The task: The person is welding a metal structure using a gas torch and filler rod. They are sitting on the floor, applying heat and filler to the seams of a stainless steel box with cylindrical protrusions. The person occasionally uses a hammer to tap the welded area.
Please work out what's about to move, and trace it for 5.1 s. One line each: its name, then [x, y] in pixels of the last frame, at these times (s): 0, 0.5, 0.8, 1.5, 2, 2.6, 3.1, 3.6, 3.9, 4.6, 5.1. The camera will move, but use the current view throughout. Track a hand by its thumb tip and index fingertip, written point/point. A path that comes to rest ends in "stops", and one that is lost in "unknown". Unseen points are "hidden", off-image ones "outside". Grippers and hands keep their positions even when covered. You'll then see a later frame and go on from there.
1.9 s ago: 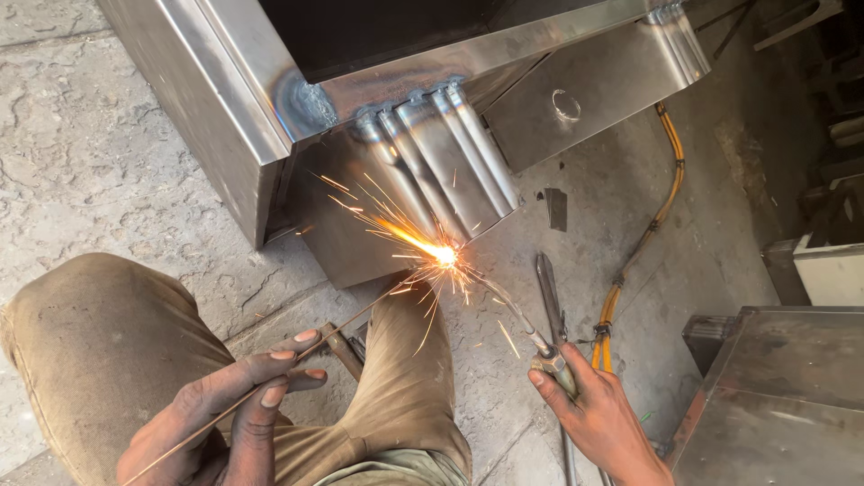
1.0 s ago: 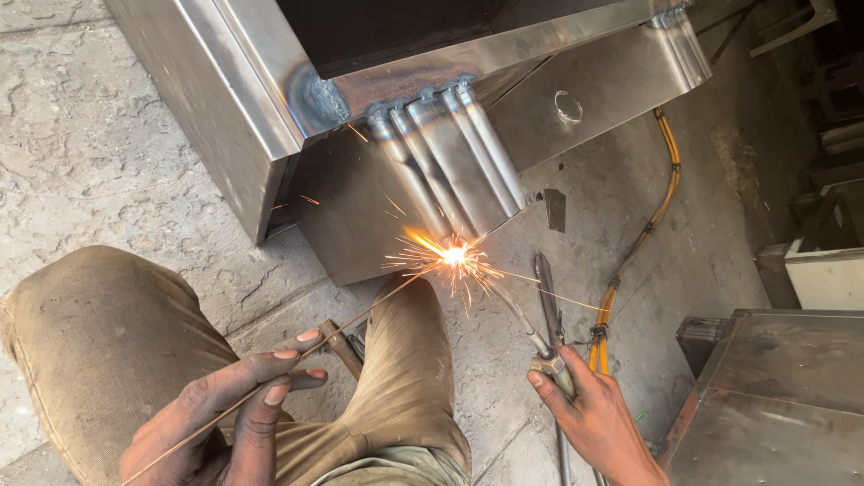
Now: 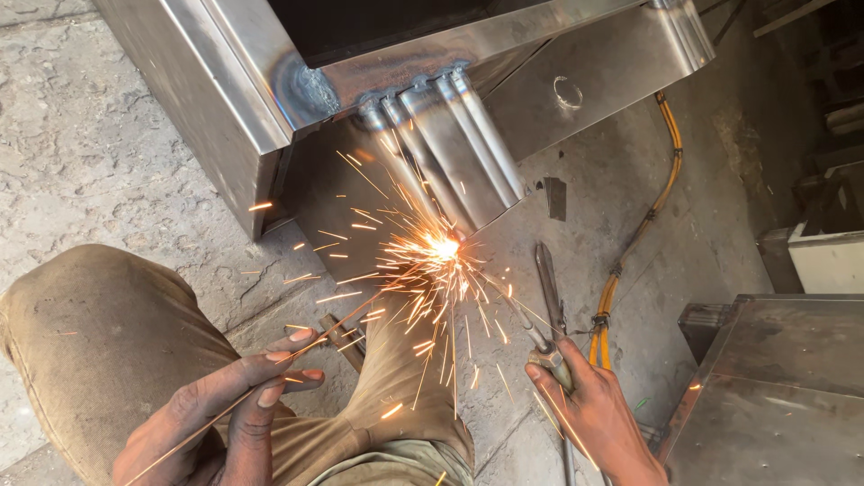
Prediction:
gas welding torch: [535, 335] [533, 335] [532, 336] [536, 333] [528, 339] [469, 346] [453, 360] [456, 339] stops
thin metal filler rod: [281, 367] [279, 370] [278, 370] [273, 361] [280, 357] [268, 356] [275, 374] [286, 359] [293, 363] [289, 364] [283, 369]
left hand: [265, 370]/[271, 359] [268, 370]/[275, 362] [270, 371]/[279, 361] [230, 379]/[240, 364] [230, 381]/[241, 361] [245, 378]/[245, 363] [260, 396]/[260, 370] [258, 379]/[265, 361] [257, 388]/[247, 359] [267, 383]/[270, 365] [267, 379]/[272, 356]
right hand: [528, 372]/[551, 350] [528, 371]/[544, 347] [529, 372]/[547, 346] [526, 368]/[541, 359] [522, 371]/[533, 362] [466, 371]/[487, 364] [450, 385]/[475, 361] [457, 364]/[474, 349] stops

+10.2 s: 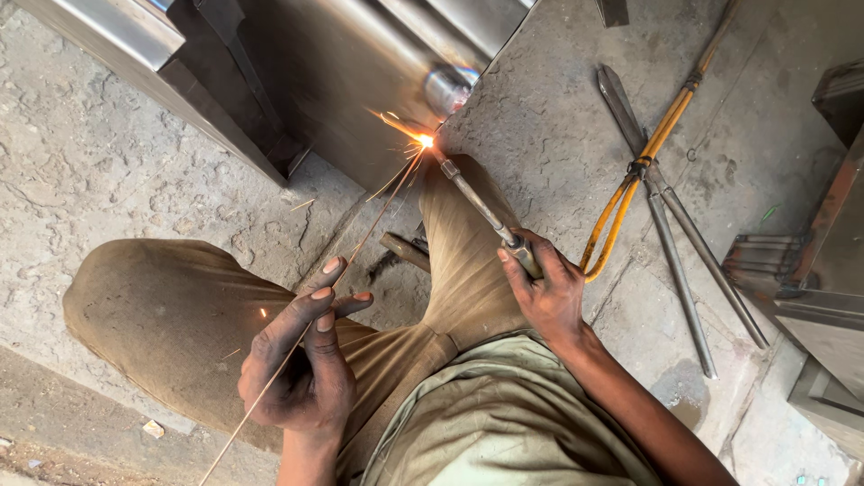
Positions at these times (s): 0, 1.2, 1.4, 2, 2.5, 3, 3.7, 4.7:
gas welding torch: [504, 232] [504, 234] [505, 232] outside outside outside outside outside
thin metal filler rod: [315, 311] [318, 309] [320, 304] [179, 232] [356, 154] [266, 147] [258, 112] [281, 120]
left hand: [315, 308]/[315, 293] [313, 317]/[289, 295] [308, 316]/[303, 295] [207, 241]/[185, 227] [161, 161]/[144, 168] [286, 132]/[221, 123] [239, 130]/[217, 127] [250, 149]/[215, 154]
right hand: [504, 254]/[516, 236] [505, 255]/[518, 233] [505, 252]/[518, 231] outside outside outside outside outside

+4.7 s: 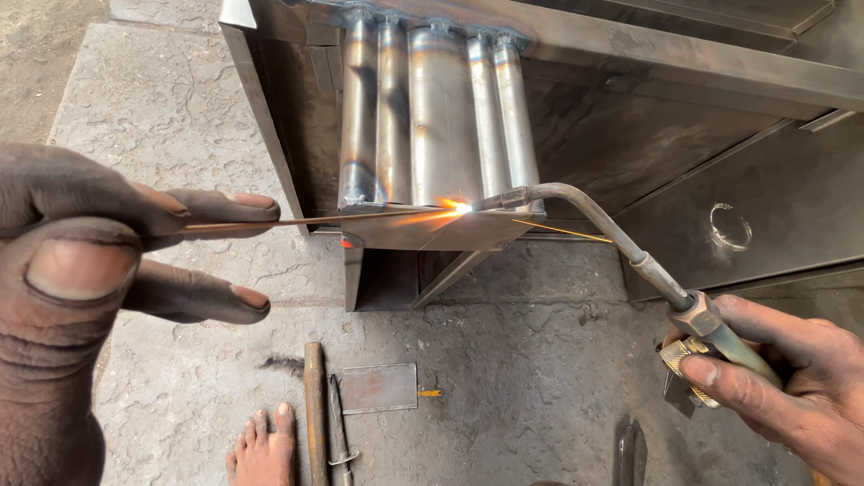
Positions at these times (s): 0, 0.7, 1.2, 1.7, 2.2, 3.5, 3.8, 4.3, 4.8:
gas welding torch: [661, 281] [660, 277] [659, 277] [656, 279] [660, 285] [628, 280] [623, 281] [620, 285] [610, 288]
thin metal filler rod: [229, 225] [218, 240] [216, 238] [223, 236] [223, 237] [98, 277] [123, 268] [131, 265] [138, 262]
left hand: [88, 196]/[157, 197] [88, 219]/[161, 207] [81, 226]/[173, 210] [69, 214]/[149, 209] [92, 220]/[159, 211] [147, 260]/[175, 261] [154, 257]/[172, 252] [139, 254]/[152, 246] [141, 253]/[149, 242]
right hand: [693, 371]/[689, 345] [687, 362]/[685, 335] [687, 364]/[684, 336] [688, 369]/[677, 333] [689, 376]/[681, 344] [661, 358]/[660, 334] [658, 365]/[659, 346] [658, 370]/[655, 347] [652, 374]/[646, 350]

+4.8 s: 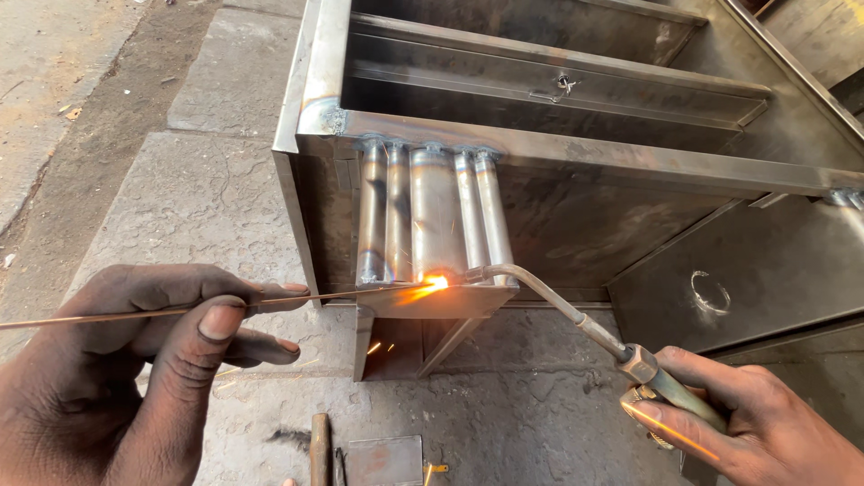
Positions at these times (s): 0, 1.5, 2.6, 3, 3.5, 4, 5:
gas welding torch: [602, 337] [587, 339] [594, 346] [597, 396] [605, 406] [577, 416] [585, 425]
thin metal filler rod: [220, 306] [303, 289] [227, 370] [273, 453] [152, 383] [171, 369] [191, 345]
left hand: [224, 299]/[226, 293] [293, 301]/[284, 281] [229, 357]/[233, 353] [234, 466]/[237, 450] [248, 360]/[250, 342] [267, 355]/[260, 331] [272, 338]/[262, 309]
right hand: [647, 419]/[642, 397] [593, 401]/[586, 382] [598, 415]/[616, 367] [614, 471]/[630, 458] outside/[636, 473] outside/[609, 476] outside/[612, 475]

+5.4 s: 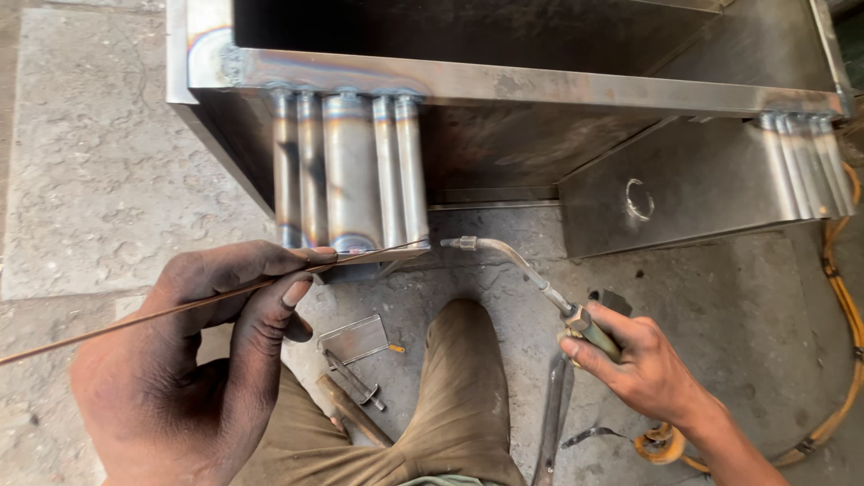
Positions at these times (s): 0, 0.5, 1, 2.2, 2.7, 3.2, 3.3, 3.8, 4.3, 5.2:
gas welding torch: [559, 300] [524, 291] [537, 289] [555, 298] [552, 300] [551, 301] [552, 301] [550, 300] [544, 302] [542, 304]
thin metal filler rod: [216, 298] [200, 306] [204, 310] [235, 326] [236, 321] [254, 327] [257, 328] [262, 326] [269, 328] [268, 322]
left hand: [295, 282]/[281, 255] [210, 297]/[177, 285] [205, 309]/[179, 297] [274, 305]/[264, 283] [285, 300]/[271, 281] [287, 316]/[273, 290] [287, 320]/[273, 294] [292, 320]/[276, 289] [299, 318]/[282, 295] [288, 314]/[264, 295]
right hand: [565, 348]/[578, 351] [541, 339]/[552, 333] [551, 338]/[550, 328] [565, 369]/[568, 348] [561, 367]/[562, 349] [560, 367]/[568, 350] [561, 368]/[564, 345] [559, 371]/[563, 342] [557, 371]/[562, 344] [555, 373]/[556, 344]

